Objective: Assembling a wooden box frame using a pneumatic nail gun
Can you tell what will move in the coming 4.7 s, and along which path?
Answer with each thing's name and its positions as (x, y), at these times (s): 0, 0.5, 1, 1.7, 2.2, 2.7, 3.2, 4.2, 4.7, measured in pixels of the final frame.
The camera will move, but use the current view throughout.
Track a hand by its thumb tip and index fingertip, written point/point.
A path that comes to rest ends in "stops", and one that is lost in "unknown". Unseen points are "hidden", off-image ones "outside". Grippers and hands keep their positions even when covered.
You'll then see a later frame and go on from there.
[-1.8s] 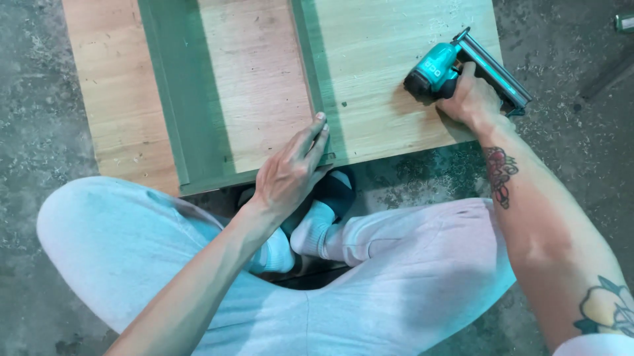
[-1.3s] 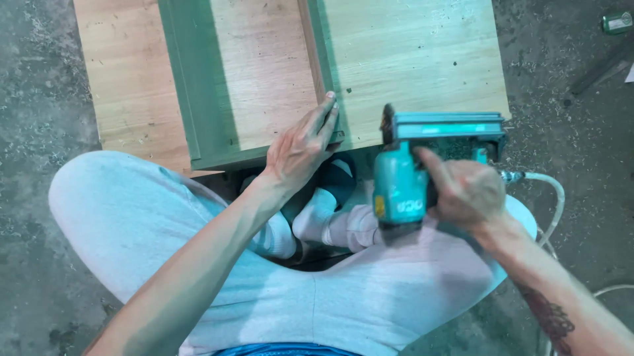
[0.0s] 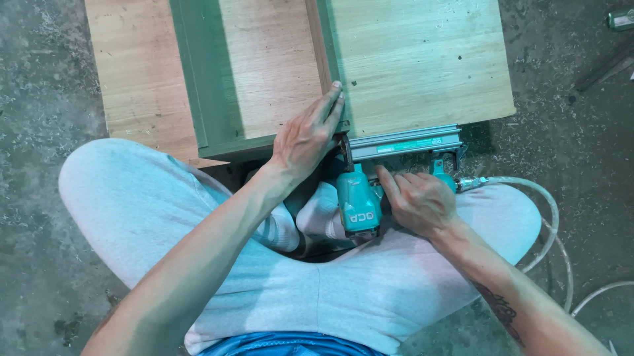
teal pneumatic nail gun: (390, 176) (388, 177) (411, 173) (438, 83) (435, 92) stops
left hand: (327, 137)/(342, 97) (325, 136)/(340, 96) (332, 134)/(341, 96) (323, 131)/(328, 106) (332, 131)/(334, 96) (328, 134)/(331, 101) (343, 142)/(326, 62) (337, 142)/(342, 103) (344, 143)/(348, 114)
right hand: (398, 187)/(374, 163) (395, 189)/(379, 172) (414, 198)/(401, 156) (428, 109)/(430, 68) (326, 147)/(330, 141) (325, 149)/(330, 144) (330, 154)/(329, 142) (333, 148)/(332, 142) (333, 148)/(334, 141)

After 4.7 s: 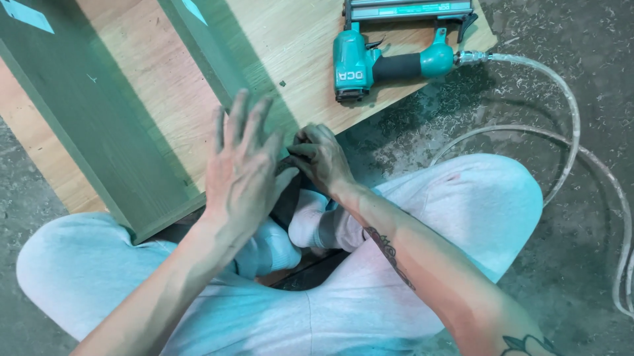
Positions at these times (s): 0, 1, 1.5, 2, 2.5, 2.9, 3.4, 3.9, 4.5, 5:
left hand: (284, 167)/(278, 133) (272, 161)/(268, 155) (295, 171)/(285, 155) (290, 171)/(280, 162) (289, 159)/(290, 146) (291, 157)/(290, 143) (283, 151)/(293, 142) (284, 142)/(281, 138) (291, 140)/(286, 140) (279, 173)/(282, 160)
right hand: (292, 160)/(290, 152) (285, 159)/(292, 157) (290, 156)/(296, 144) (301, 157)/(297, 151) (405, 71)/(410, 30) (405, 78)/(411, 42) (395, 88)/(396, 56) (389, 92)/(389, 59) (389, 93)/(392, 60) (392, 95)/(400, 38)

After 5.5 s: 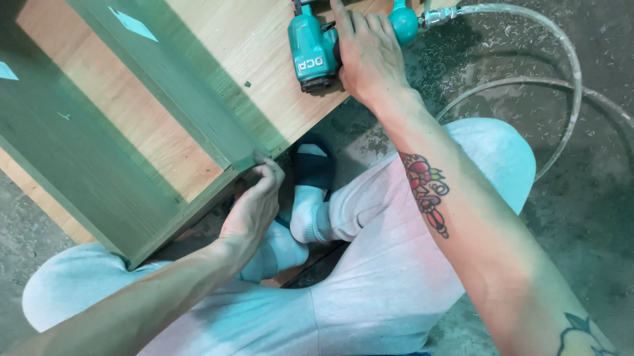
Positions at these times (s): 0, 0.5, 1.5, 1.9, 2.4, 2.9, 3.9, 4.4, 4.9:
left hand: (246, 189)/(252, 163) (229, 190)/(243, 184) (248, 170)/(220, 105) (248, 164)/(239, 152) (245, 163)/(238, 153) (244, 165)/(236, 153) (237, 137)/(218, 130) (235, 142)/(226, 134) (236, 136)/(232, 141)
right hand: (352, 59)/outside (286, 163)/(290, 155) (271, 159)/(262, 150) (262, 150)/(281, 153) (280, 142)/(288, 143) (275, 143)/(287, 149) (265, 151)/(281, 148) (269, 150)/(284, 151) (276, 149)/(281, 148)

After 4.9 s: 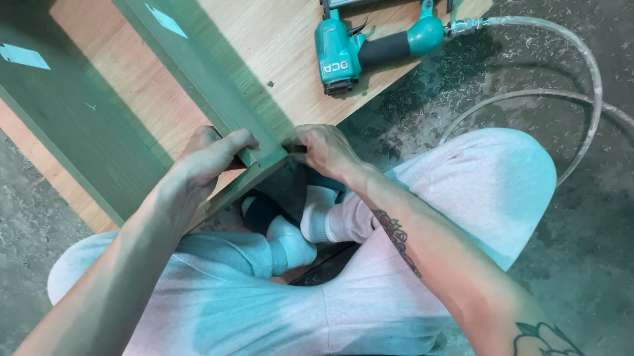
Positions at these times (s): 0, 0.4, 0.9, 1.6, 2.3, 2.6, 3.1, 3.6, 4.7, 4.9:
left hand: (256, 138)/(251, 142) (257, 136)/(248, 141) (257, 134)/(247, 136) (255, 132)/(247, 139) (278, 164)/(255, 142) (277, 161)/(259, 140) stops
right hand: (294, 152)/(299, 152) (280, 151)/(300, 153) (279, 153)/(300, 152) (289, 150)/(301, 150) (283, 148)/(305, 153) (287, 132)/(302, 152) (293, 140)/(303, 149) (285, 155)/(292, 157) (312, 86)/(314, 84) (364, 67)/(352, 19)

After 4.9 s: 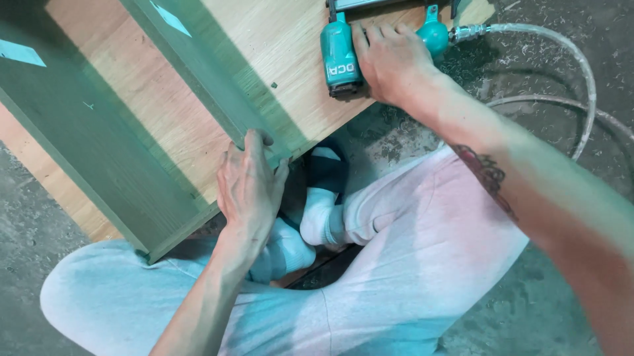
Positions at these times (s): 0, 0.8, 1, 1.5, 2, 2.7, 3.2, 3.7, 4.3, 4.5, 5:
teal pneumatic nail gun: (379, 38) (352, 165) (348, 160) (347, 158) (349, 158) (349, 159) (350, 159) (348, 161) (350, 172) (356, 174) (355, 174)
left hand: (280, 166)/(264, 144) (280, 163)/(262, 147) (281, 163)/(263, 147) (280, 166)/(263, 148) (282, 165)/(264, 149) (282, 165)/(264, 150) (284, 165)/(265, 152) (283, 166)/(264, 153) (286, 167)/(260, 133) (277, 173)/(248, 110) (265, 162)/(220, 120)
right hand: (371, 68)/(361, 19) (355, 192)/(351, 188) (350, 185)/(356, 186) (347, 182)/(352, 181) (352, 183)/(357, 185) (351, 184)/(356, 186) (350, 184)/(357, 186) (349, 185)/(357, 187) (352, 195)/(340, 181) (352, 198)/(336, 184) (350, 192)/(339, 176)

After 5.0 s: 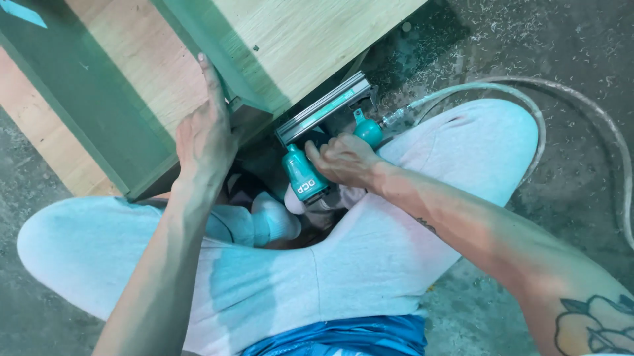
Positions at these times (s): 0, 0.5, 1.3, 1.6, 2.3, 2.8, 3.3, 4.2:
left hand: (241, 117)/(198, 60) (237, 116)/(200, 58) (229, 116)/(200, 56) (230, 117)/(202, 55) (229, 118)/(203, 55) (233, 117)/(205, 55) (224, 119)/(208, 54) (229, 114)/(208, 57)
right hand: (321, 153)/(311, 137) (318, 150)/(319, 145) (318, 146)/(311, 133) (319, 146)/(310, 130) (321, 145)/(311, 128) (322, 156)/(312, 140) (328, 145)/(304, 125) (318, 146)/(323, 147)

